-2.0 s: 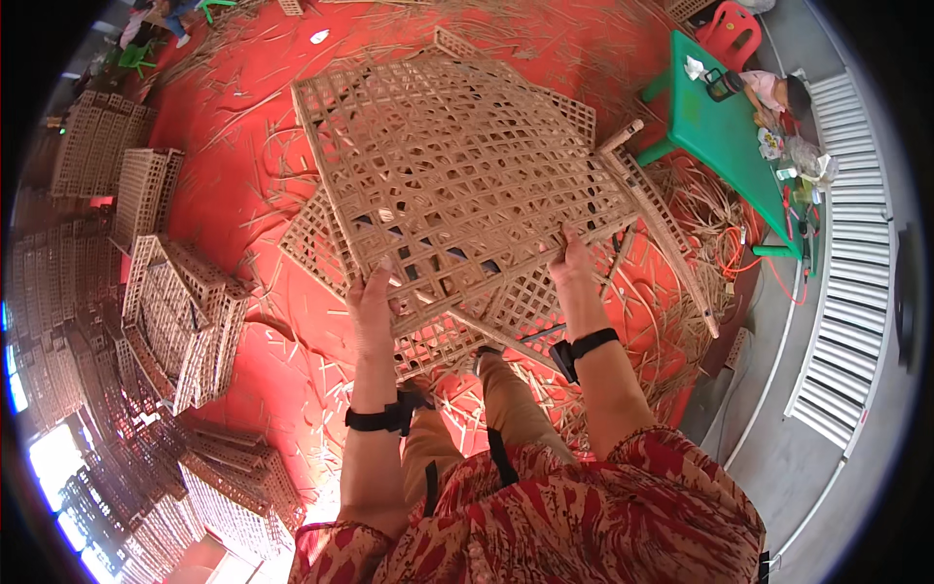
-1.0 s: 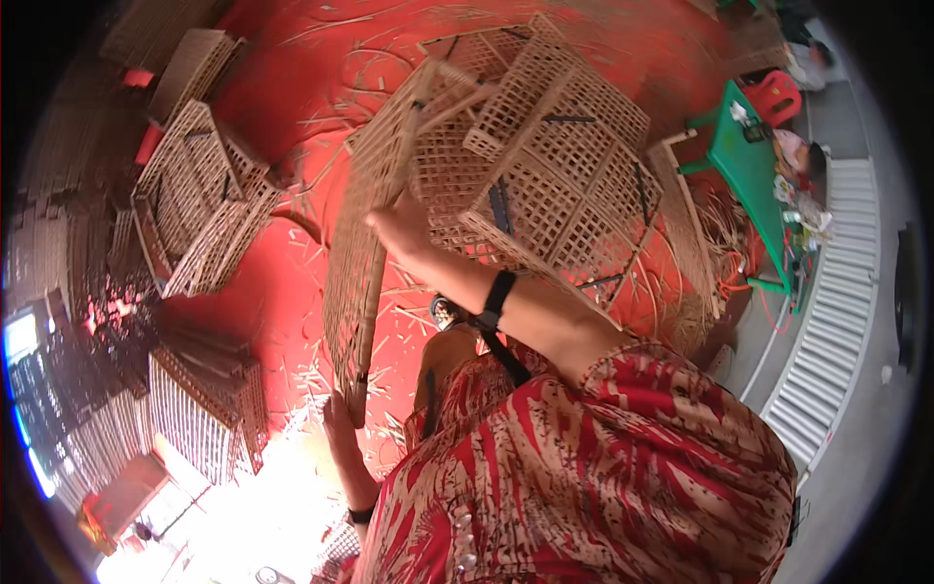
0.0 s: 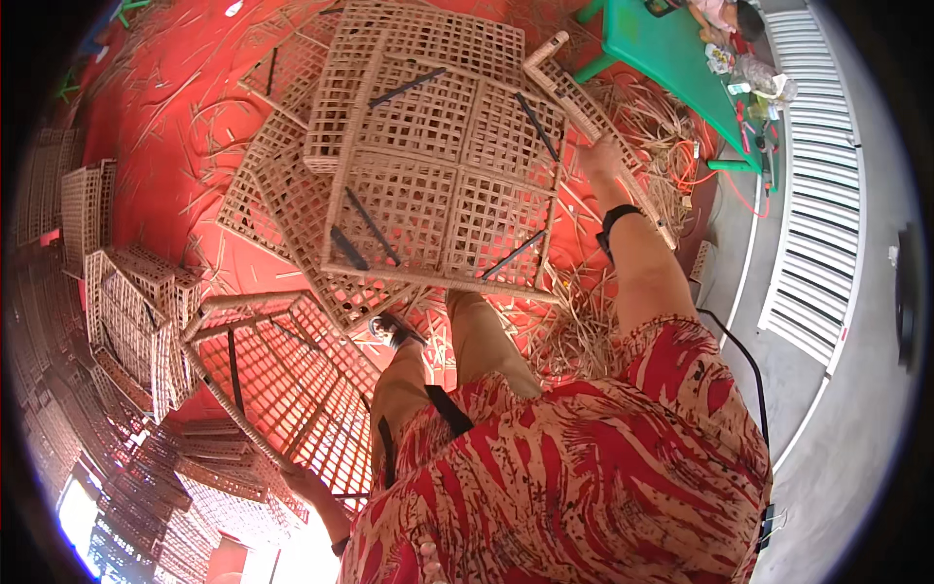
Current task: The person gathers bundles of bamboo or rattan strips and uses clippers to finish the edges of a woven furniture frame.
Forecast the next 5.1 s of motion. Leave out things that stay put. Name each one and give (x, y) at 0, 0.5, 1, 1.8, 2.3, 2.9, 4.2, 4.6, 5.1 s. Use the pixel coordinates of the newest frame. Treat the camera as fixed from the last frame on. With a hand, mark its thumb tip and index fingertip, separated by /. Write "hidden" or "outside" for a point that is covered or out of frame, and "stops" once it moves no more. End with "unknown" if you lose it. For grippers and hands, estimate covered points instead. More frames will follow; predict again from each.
woven rattan panel with side lip: (285, 394) (319, 396) (327, 387) (290, 444) (291, 504) (282, 519) (257, 540) stops
woven rattan panel with side lip: (598, 134) (606, 126) (691, 193) (274, 494) (174, 489) (225, 495) (231, 435) (240, 417) (222, 428)
woven rattan panel with side lip: (445, 168) (445, 168) (445, 168) (445, 168) (445, 168) (445, 168) (445, 168) (445, 168) (408, 133)
left hand: (290, 463)/(286, 461) (319, 463)/(312, 461) (323, 459)/(316, 450) (314, 473)/(305, 466) (321, 521)/(319, 519) (295, 535)/(292, 531) (256, 493)/(250, 499) (254, 479)/(251, 489) (284, 492)/(282, 501)
right hand: (583, 142)/(604, 129) (627, 145)/(628, 138) (752, 201)/(754, 210) outside (149, 523)/(133, 514) (199, 493)/(197, 496) (255, 356)/(258, 345) (390, 282)/(387, 262) (405, 239)/(411, 205)

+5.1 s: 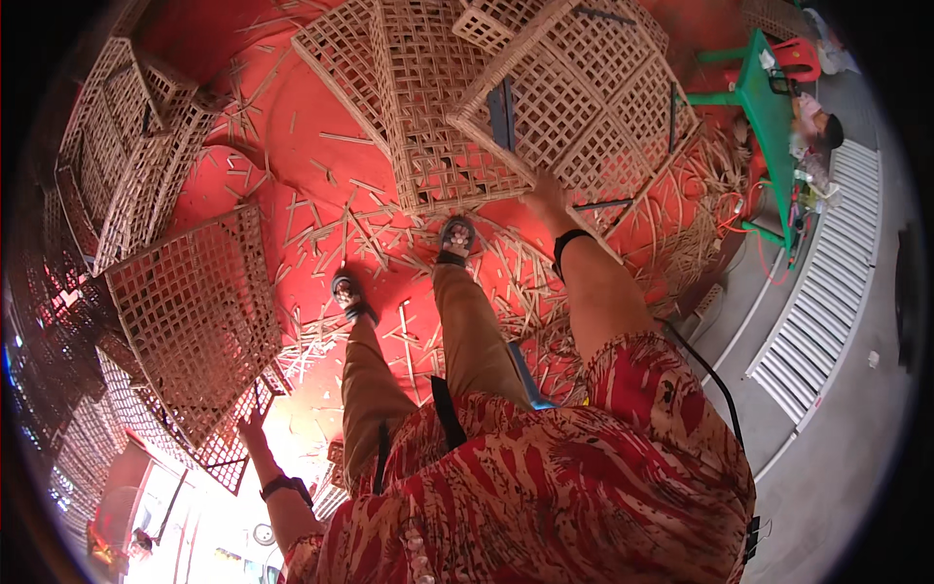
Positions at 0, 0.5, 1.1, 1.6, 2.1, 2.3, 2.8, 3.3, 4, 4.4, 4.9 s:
woven rattan panel with side lip: (197, 314) (211, 324) (237, 344) (199, 339) (180, 393) (124, 359) stops
woven rattan panel with side lip: (584, 109) (556, 169) (390, 311) (265, 354) (229, 311) (207, 330) (213, 306) stops
woven rattan panel with side lip: (504, 22) (504, 22) (504, 22) (504, 22) (504, 22) (504, 22) (504, 22) (504, 22) (589, 20) (620, 27) (653, 123)
left hand: (254, 408)/(244, 416) (247, 376)/(244, 364) (262, 365)/(236, 367) (197, 371)/(189, 369) (193, 423)/(178, 423) (216, 387)/(197, 386) (246, 417)/(237, 409) (306, 430)/(315, 438) (312, 430)/(303, 431) (334, 391)/(324, 386) (334, 139)/(262, 117)
right hand: (524, 195)/(543, 168) (573, 240)/(583, 228) outside/(492, 520) (156, 366)/(166, 358) (162, 312)/(170, 293) (184, 299)/(192, 287) (433, 152)/(441, 150) (597, 110)/(605, 95) (593, 88)/(597, 66) (643, 71)/(643, 47) (770, 239)/(777, 184)

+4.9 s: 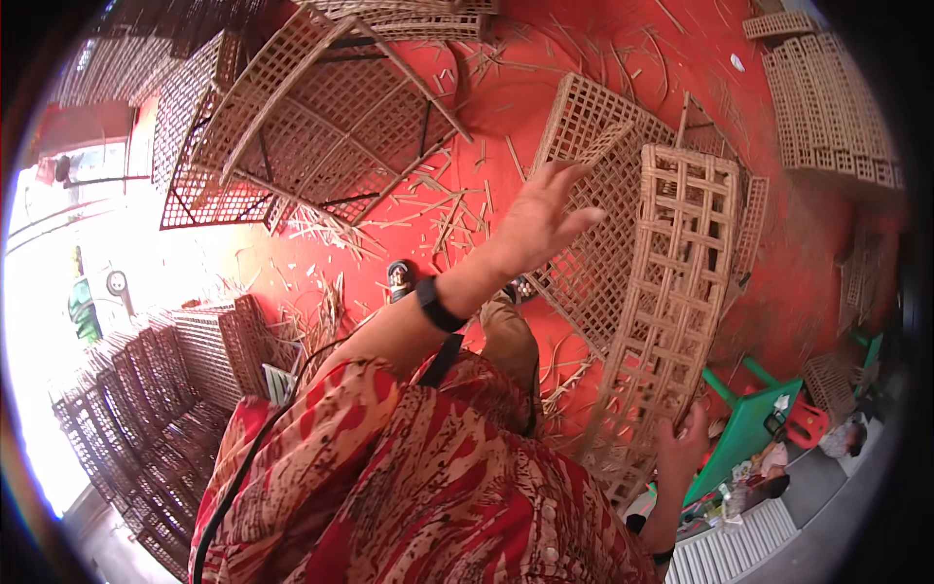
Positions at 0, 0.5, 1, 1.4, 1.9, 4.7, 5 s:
woven rattan panel with side lip: (664, 314) (405, 292) (301, 325) (342, 275) (354, 160) (398, 165) (398, 165)
woven rattan panel with side lip: (722, 161) (722, 161) (722, 161) (722, 161) (722, 161) (718, 207) (717, 217)
left hand: (595, 216)/(582, 170) (253, 185)/(249, 165) (208, 319)/(215, 311) (246, 316)/(253, 313) (270, 215)/(276, 213) (329, 392)/(326, 398) (349, 380)/(347, 386)
right hand: (666, 422)/(691, 403) (452, 442)/(469, 405) (290, 336)/(285, 305) (316, 239)/(308, 229) (204, 225)/(200, 213) (691, 249)/(698, 231) (688, 242)/(688, 239)

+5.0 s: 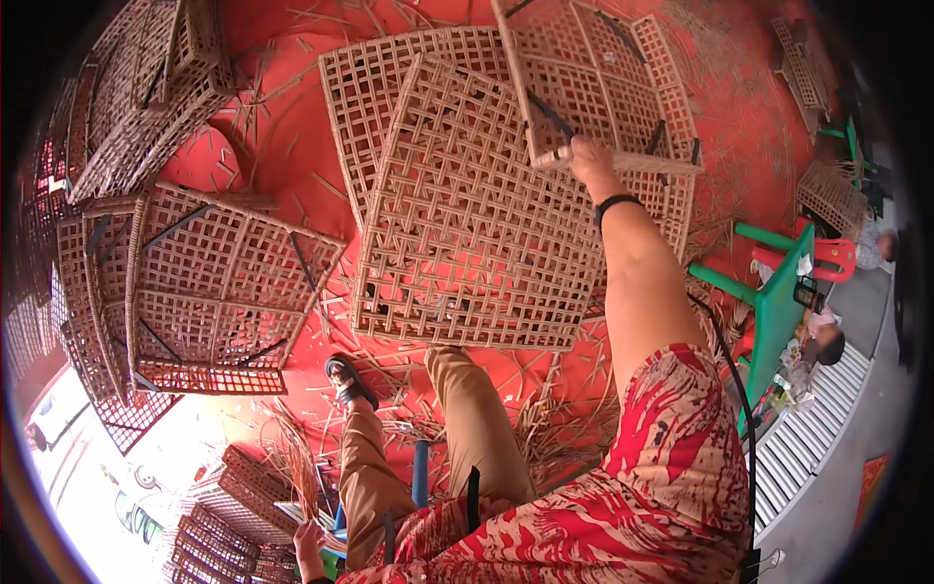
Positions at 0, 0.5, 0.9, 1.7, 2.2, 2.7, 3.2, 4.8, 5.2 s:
woven rattan panel with side lip: (606, 95) (593, 174) (526, 345) (186, 446) (144, 442) (136, 455) (134, 521) (165, 549) (155, 510)
left hand: (312, 520)/(317, 522) (317, 491)/(319, 488) (325, 496)/(330, 496) (320, 506)/(326, 501) (328, 526)/(337, 525) (271, 498)/(275, 495) (230, 511)/(232, 513) (163, 490)/(167, 481) (167, 515)/(143, 500)
right hand: (579, 157)/(577, 151) (621, 294)/(641, 276) outside/(788, 549) unknown

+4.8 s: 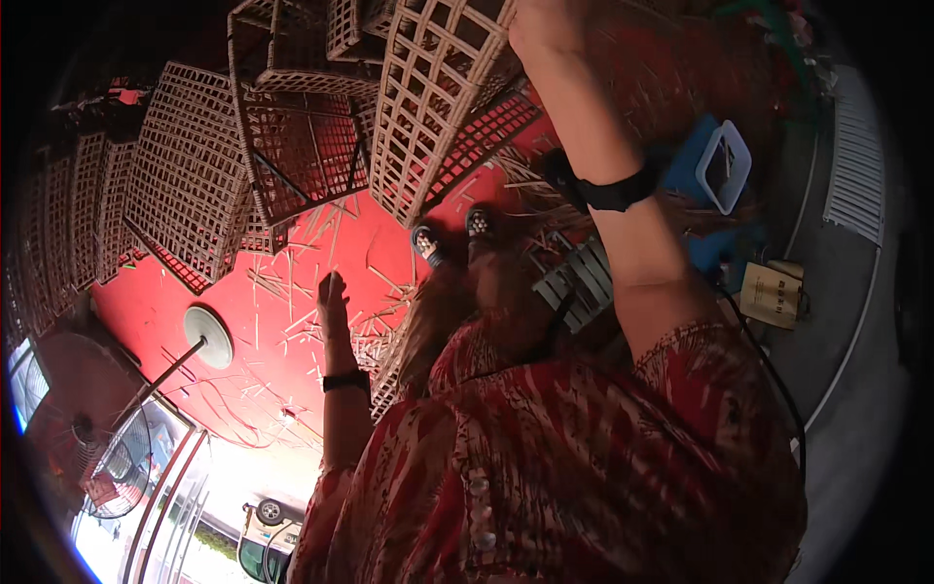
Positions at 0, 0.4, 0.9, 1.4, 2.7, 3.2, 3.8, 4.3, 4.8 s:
woven rattan panel with side lip: (445, 95) (397, 109) (428, 113) (460, 103) (434, 107) stops
small grey slatted stool: (576, 285) (576, 285) (576, 285) (576, 285) (576, 285) (576, 285) (565, 285) (553, 286) (501, 234)
bundle of rattan strips: (606, 202) (606, 202) (606, 202) (606, 202) (606, 202) (606, 202) (606, 202) (606, 202) (511, 169)
left hand: (332, 276)/(336, 275) (386, 188)/(339, 158) (379, 165)/(374, 131) (449, 130)/(465, 99) (413, 349)/(414, 340) (519, 360)/(522, 359) (558, 289)/(552, 282) (533, 308)/(529, 302) (501, 187)/(496, 175)
right hand: outside outside (576, 26)/(564, 24) (526, 260)/(532, 251) (518, 335)/(514, 337) (592, 280)/(589, 286) (574, 226)/(569, 203) (564, 211)/(563, 188) (544, 199)/(544, 173)

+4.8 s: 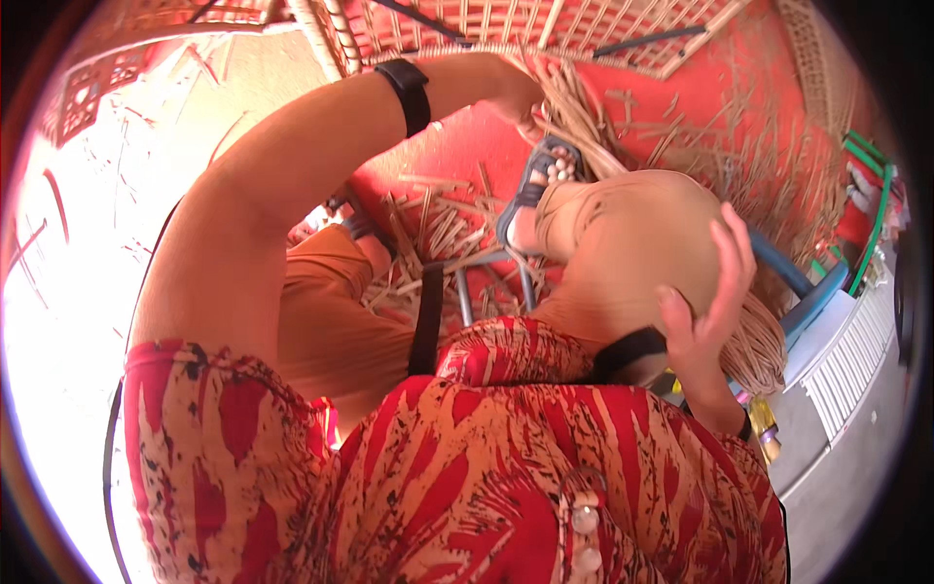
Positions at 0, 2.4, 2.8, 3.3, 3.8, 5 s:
woven rattan panel with side lip: (525, 29) hidden outside outside outside (611, 255)
pink-handled clippers: hidden (732, 400) (738, 393) (765, 429) (755, 469) (704, 533)
bundle of rattan strips: (591, 124) (778, 416) stops
right hand: (670, 285)/(718, 224) (738, 433)/(740, 422) (722, 413)/(729, 410) (732, 437)/(743, 432) (715, 459)/(726, 459) (652, 537)/(675, 525)

